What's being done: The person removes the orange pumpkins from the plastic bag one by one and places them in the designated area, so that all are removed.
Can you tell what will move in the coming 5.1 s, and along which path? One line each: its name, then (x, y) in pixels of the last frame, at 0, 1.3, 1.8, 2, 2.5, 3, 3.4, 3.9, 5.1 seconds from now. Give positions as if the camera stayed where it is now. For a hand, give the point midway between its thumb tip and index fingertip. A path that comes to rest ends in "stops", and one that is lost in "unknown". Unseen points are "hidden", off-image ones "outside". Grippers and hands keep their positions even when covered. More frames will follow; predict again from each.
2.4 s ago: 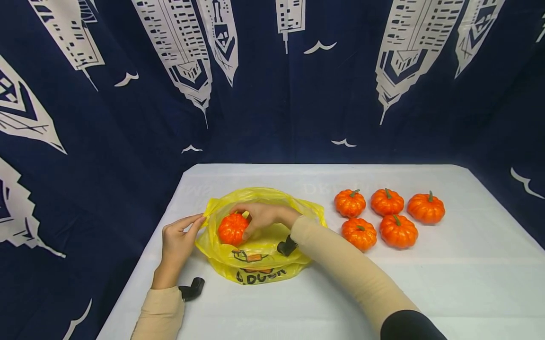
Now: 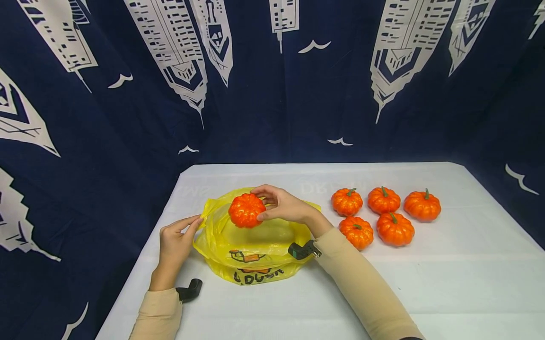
small orange pumpkin: (247, 211) (263, 217) (269, 218) (276, 215) (289, 208) (299, 206) (306, 203) (316, 199) (340, 197)
right hand: (260, 206) (276, 210) (283, 209) (289, 206) (301, 199) (310, 196) (316, 193) (327, 191) (350, 186)

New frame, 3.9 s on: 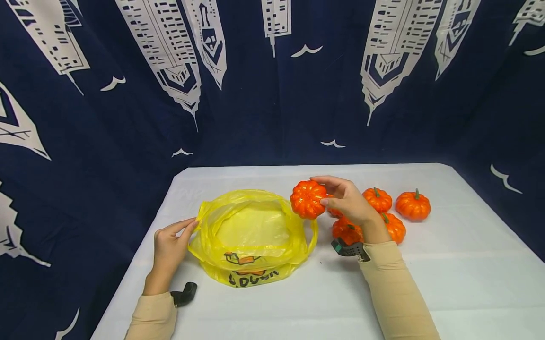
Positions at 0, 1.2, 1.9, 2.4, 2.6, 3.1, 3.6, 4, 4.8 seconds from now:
small orange pumpkin: (309, 199) (333, 197) (341, 198) (348, 199) (354, 198) (360, 198) (363, 198) (364, 197) (368, 194)
right hand: (320, 191) (342, 186) (350, 191) (355, 191) (359, 190) (363, 190) (366, 188) (368, 190) (372, 188)

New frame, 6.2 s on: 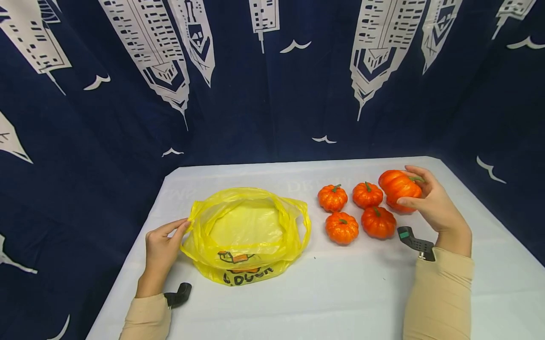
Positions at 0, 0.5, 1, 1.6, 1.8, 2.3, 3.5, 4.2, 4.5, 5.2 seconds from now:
small orange pumpkin: (400, 188) (409, 192) (416, 199) (417, 204) (419, 206) (420, 211) (418, 220) (416, 222) stops
right hand: (404, 182) (412, 189) (420, 196) (421, 203) (423, 206) (424, 211) (422, 218) stops

